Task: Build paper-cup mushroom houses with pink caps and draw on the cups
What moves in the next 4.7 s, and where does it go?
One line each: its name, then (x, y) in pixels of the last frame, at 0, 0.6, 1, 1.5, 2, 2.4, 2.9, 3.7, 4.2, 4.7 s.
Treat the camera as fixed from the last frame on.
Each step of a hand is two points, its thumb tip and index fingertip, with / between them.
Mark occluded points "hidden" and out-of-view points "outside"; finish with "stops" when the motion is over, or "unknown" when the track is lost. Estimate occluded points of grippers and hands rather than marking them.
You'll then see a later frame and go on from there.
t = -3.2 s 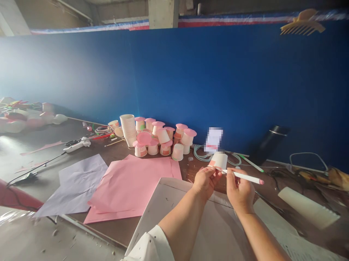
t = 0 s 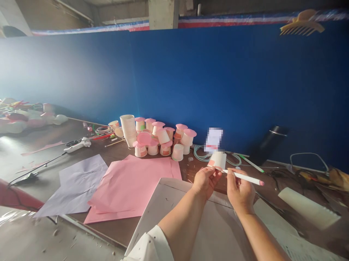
white marker with pink end: (243, 177) (240, 180) (235, 179) (233, 180) (233, 180) (237, 180) (231, 181) stops
left hand: (215, 166)/(218, 168) (216, 164)/(216, 168) (217, 163)/(216, 169) (219, 165)/(219, 169) (219, 166)/(220, 170) (212, 162)/(216, 165) (205, 162)/(211, 164) (209, 164)/(216, 165) stops
right hand: (229, 169)/(228, 171) (229, 170)/(231, 166) (223, 173)/(227, 168) (223, 173)/(226, 168) (224, 172)/(226, 169) (226, 172)/(229, 170) (221, 173)/(223, 170) stops

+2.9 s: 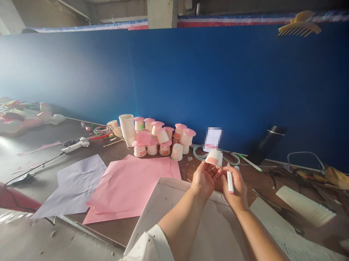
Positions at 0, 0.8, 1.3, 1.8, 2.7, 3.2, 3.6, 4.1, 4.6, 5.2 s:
white paper cup with pink band: (214, 158) (216, 160) (216, 160) (217, 161) (214, 162) (211, 162) (211, 161) (213, 164) (215, 165) (215, 166)
white marker with pink end: (230, 180) (230, 180) (228, 180) (228, 180) (225, 182) (222, 183) (222, 184) (240, 177) (243, 178) (245, 177)
left hand: (204, 161)/(210, 163) (208, 163)/(215, 165) (209, 163)/(214, 165) (209, 164)/(213, 166) (202, 157)/(218, 161) (201, 156)/(212, 163) (199, 156)/(212, 161) (201, 159)/(211, 159) (203, 158)/(214, 160) (204, 162)/(213, 161)
right hand: (220, 172)/(222, 169) (222, 172)/(223, 168) (222, 173)/(222, 168) (222, 173)/(221, 168) (218, 174)/(216, 171) (215, 177)/(212, 172) (215, 176)/(213, 171) (228, 172)/(228, 162) (229, 170)/(230, 163) (229, 168)/(232, 167)

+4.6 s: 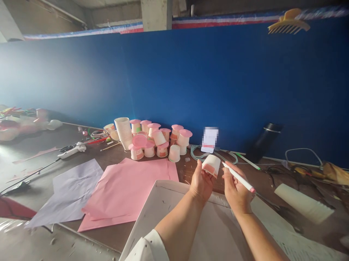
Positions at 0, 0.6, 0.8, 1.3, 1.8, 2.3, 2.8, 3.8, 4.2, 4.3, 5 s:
right hand: (225, 170)/(226, 163) (225, 168)/(228, 167) (225, 168)/(229, 167) (225, 168)/(229, 167) (225, 168)/(229, 168) (225, 169)/(229, 168) (224, 168)/(228, 168) (222, 168)/(226, 168) stops

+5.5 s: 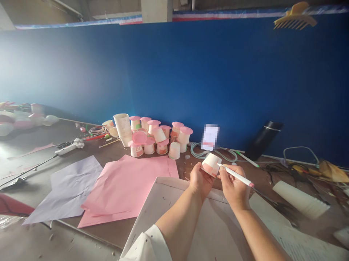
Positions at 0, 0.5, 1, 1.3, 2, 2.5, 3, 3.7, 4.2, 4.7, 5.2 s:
white marker with pink end: (236, 175) (243, 175) stops
left hand: (201, 162)/(209, 161) (200, 162)/(206, 161) (200, 162)/(208, 161) (200, 162)/(208, 161) (203, 161)/(208, 161) (205, 161)/(211, 162) (210, 163)/(209, 161) (214, 172)/(202, 164) (213, 172)/(203, 163) (214, 173)/(203, 165) (214, 173)/(205, 165)
right hand: (221, 167)/(223, 167) (227, 166)/(230, 166) stops

